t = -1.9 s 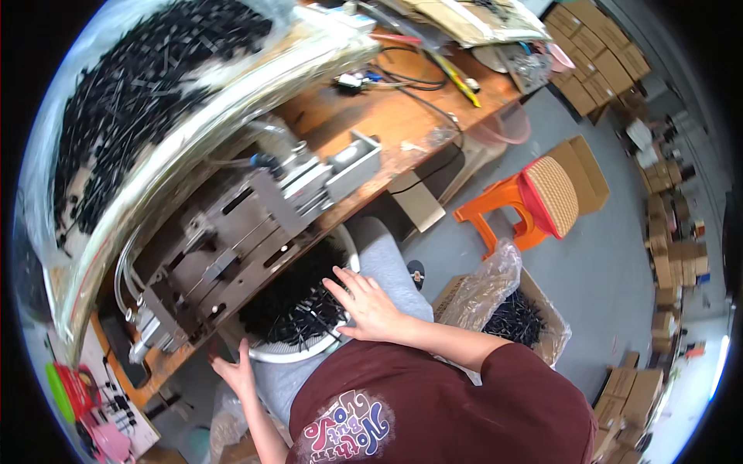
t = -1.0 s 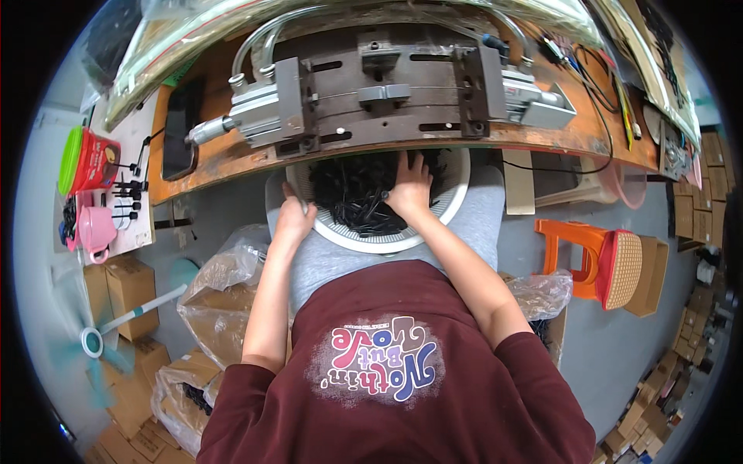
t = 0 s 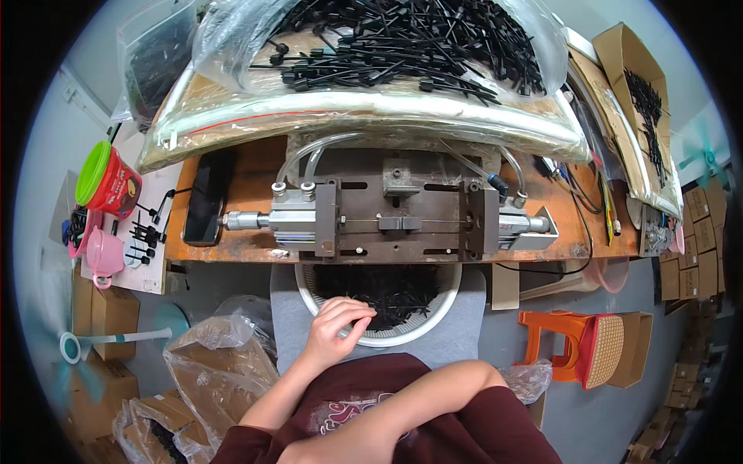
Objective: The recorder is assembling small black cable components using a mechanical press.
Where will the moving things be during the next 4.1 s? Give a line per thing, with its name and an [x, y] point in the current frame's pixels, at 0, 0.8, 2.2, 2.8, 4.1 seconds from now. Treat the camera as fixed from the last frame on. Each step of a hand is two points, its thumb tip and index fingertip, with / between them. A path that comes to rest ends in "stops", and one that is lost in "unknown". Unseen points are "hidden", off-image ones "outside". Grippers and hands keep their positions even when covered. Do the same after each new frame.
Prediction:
bunch of black plastic stems: hidden hidden [317, 67] [353, 59] outside
left hand: [368, 321]/[369, 315] [357, 345]/[364, 341] [387, 395]/[374, 356] [341, 396]/[333, 334] [372, 368]/[369, 323]
right hand: outside outside [342, 70]/[325, 48] [330, 71]/[336, 57] outside

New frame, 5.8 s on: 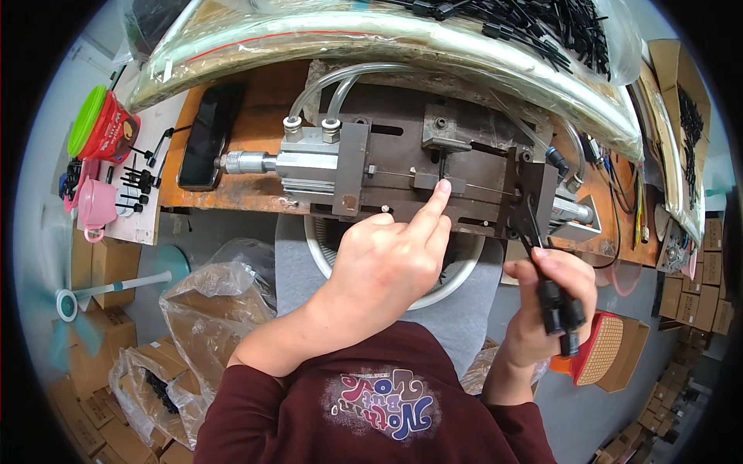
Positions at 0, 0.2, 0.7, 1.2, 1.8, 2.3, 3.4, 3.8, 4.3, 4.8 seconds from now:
bunch of black plastic stems: [553, 296] [527, 298] [511, 288] [528, 293] [524, 289] [541, 293] [512, 291] [516, 288] [526, 268] [530, 270]
black plastic stem with cap: hidden hidden [445, 211] [442, 175] hidden hidden hidden hidden hidden hidden
black plastic stem with cap: hidden hidden hidden hidden [456, 221] [442, 174] hidden hidden hidden hidden
black plastic stem with cap: hidden hidden hidden hidden hidden hidden hidden hidden [451, 223] [442, 174]
left hand: [428, 248]/[433, 227] [442, 268]/[449, 234] [437, 283]/[450, 255] [429, 248]/[433, 226] [435, 285]/[450, 260] [427, 246]/[436, 225] [432, 267]/[448, 241] [423, 252]/[432, 225] [436, 284]/[454, 258] [427, 246]/[438, 225]
right hand: [509, 266]/[540, 263] [500, 276]/[517, 264] [487, 272]/[496, 253] [496, 267]/[519, 265] [503, 261]/[514, 253] [530, 262]/[554, 263] [496, 258]/[522, 248] [504, 262]/[527, 256] [504, 256]/[529, 231] [500, 288]/[564, 235]

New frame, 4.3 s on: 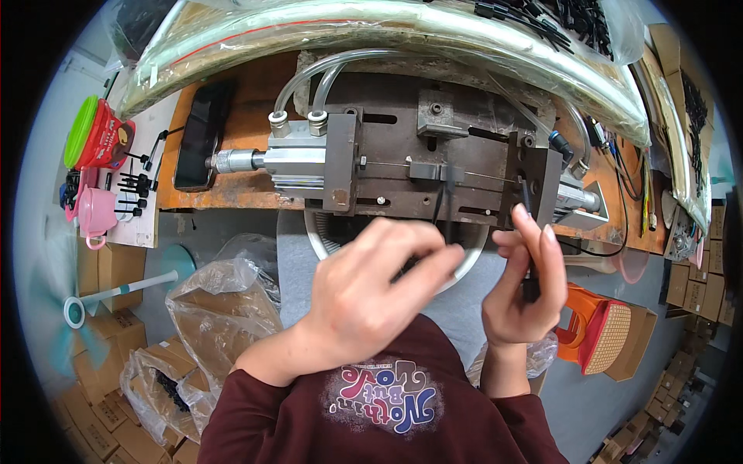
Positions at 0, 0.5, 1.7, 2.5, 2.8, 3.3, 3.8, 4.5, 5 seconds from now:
bunch of black plastic stems: hidden hidden hidden outside outside [576, 40] [499, 227] [470, 275] [515, 269]
black plastic stem with cap: [448, 215] [438, 163] hidden hidden hidden hidden hidden hidden hidden
left hand: [435, 279]/[452, 252] [425, 239]/[436, 216] [412, 323]/[410, 292] [401, 319]/[401, 291] [402, 321]/[400, 292] [375, 210]/[373, 134] [445, 244]/[452, 201] [451, 286]/[460, 244] [431, 294]/[444, 245]
right hand: [506, 247]/[532, 222] [502, 282]/[569, 226] [449, 112]/[462, 79] outside outside [518, 21]/[509, 7] [469, 224]/[471, 210] [451, 262]/[453, 240] [496, 251]/[507, 240]

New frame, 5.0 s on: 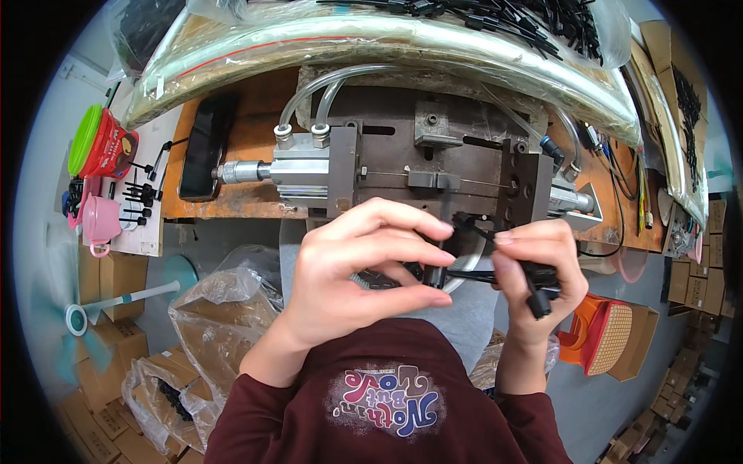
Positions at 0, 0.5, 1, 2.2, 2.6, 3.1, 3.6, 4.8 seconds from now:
bunch of black plastic stems: [511, 269] [535, 274] [523, 268] [530, 248] [489, 233] [465, 238] [521, 243] [499, 262]
black plastic stem with cap: [441, 238] [434, 172] [432, 196] hidden hidden hidden hidden hidden
left hand: [431, 295]/[442, 248] [432, 246]/[433, 223] [458, 313]/[469, 276] [425, 246]/[432, 222] [480, 288]/[487, 261] [455, 274]/[466, 251] [422, 255]/[433, 236] [445, 288]/[463, 263]
right hand: [492, 253]/[502, 242] [531, 256]/[533, 233] [527, 237]/[522, 223] [530, 248]/[535, 236] [503, 254]/[494, 230] [482, 257]/[466, 233] [530, 253]/[522, 223] [501, 260]/[486, 236]

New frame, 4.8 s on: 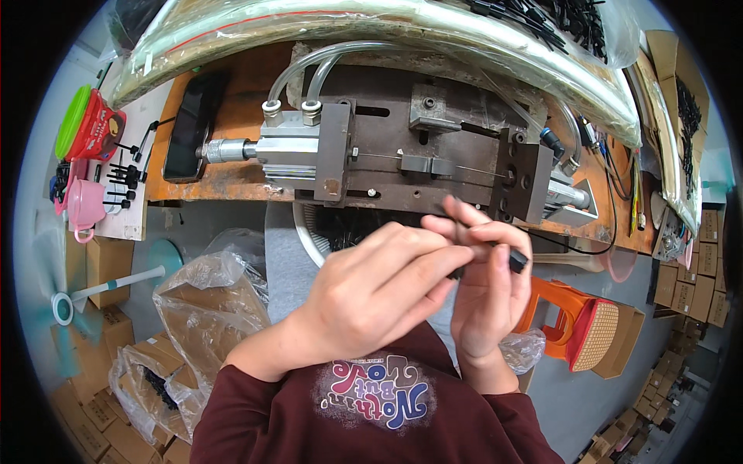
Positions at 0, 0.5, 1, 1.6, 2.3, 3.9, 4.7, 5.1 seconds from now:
bunch of black plastic stems: [493, 253] [523, 264] hidden hidden hidden hidden hidden hidden
bunch of black plastic stems: hidden hidden hidden hidden outside outside [502, 189] [545, 217]
black plastic stem with cap: hidden [433, 156] [430, 175] hidden hidden hidden hidden hidden
black plastic stem with cap: hidden hidden [462, 207] [428, 157] hidden hidden hidden hidden
left hand: [436, 278]/[456, 252] [414, 231]/[422, 211] [406, 255]/[419, 231] [416, 371]/[434, 317] [416, 367]/[422, 329] [418, 364]/[429, 324] [432, 246]/[445, 183] [421, 245]/[422, 222]
right hand: [496, 252]/[481, 225] [494, 296]/[532, 254] [443, 257]/[455, 238] [437, 232]/[431, 215] outside outside [506, 165]/[477, 155] [552, 218]/[543, 201]

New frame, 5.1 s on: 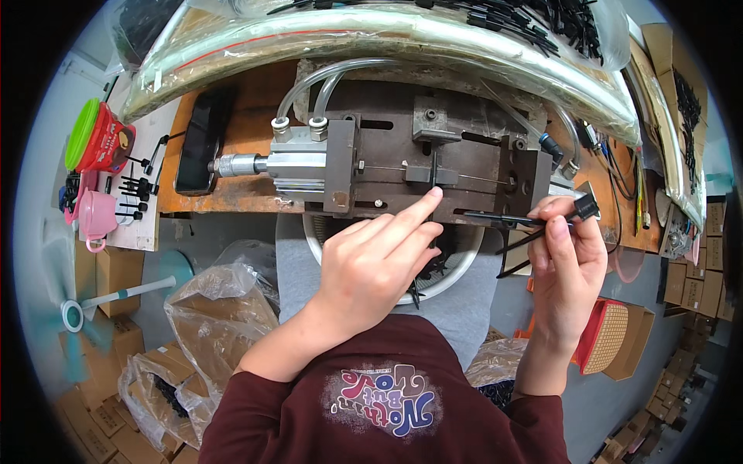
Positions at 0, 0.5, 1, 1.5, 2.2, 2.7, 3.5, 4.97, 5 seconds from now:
bunch of black plastic stems: [546, 220] [562, 248] [504, 222] [530, 226] [522, 285] [538, 259] hidden hidden hidden
bunch of black plastic stems: hidden hidden hidden hidden hidden hidden outside [506, 209] [508, 213]
black plastic stem with cap: hidden hidden [440, 207] [434, 168] hidden hidden hidden hidden hidden
left hand: [428, 252]/[428, 230] [431, 244]/[433, 218] [441, 277]/[442, 243] [432, 241]/[429, 218] [419, 244]/[429, 222] [447, 270]/[455, 222] [423, 247]/[428, 230] [426, 263]/[441, 193] [425, 269]/[445, 207]
right hand: [552, 221]/[543, 205] [541, 252]/[554, 234] [489, 247]/[523, 212] [533, 250]/[541, 224] [569, 297]/[534, 255] [560, 435]/[577, 316] outside [519, 208]/[498, 175] [518, 218]/[496, 184]

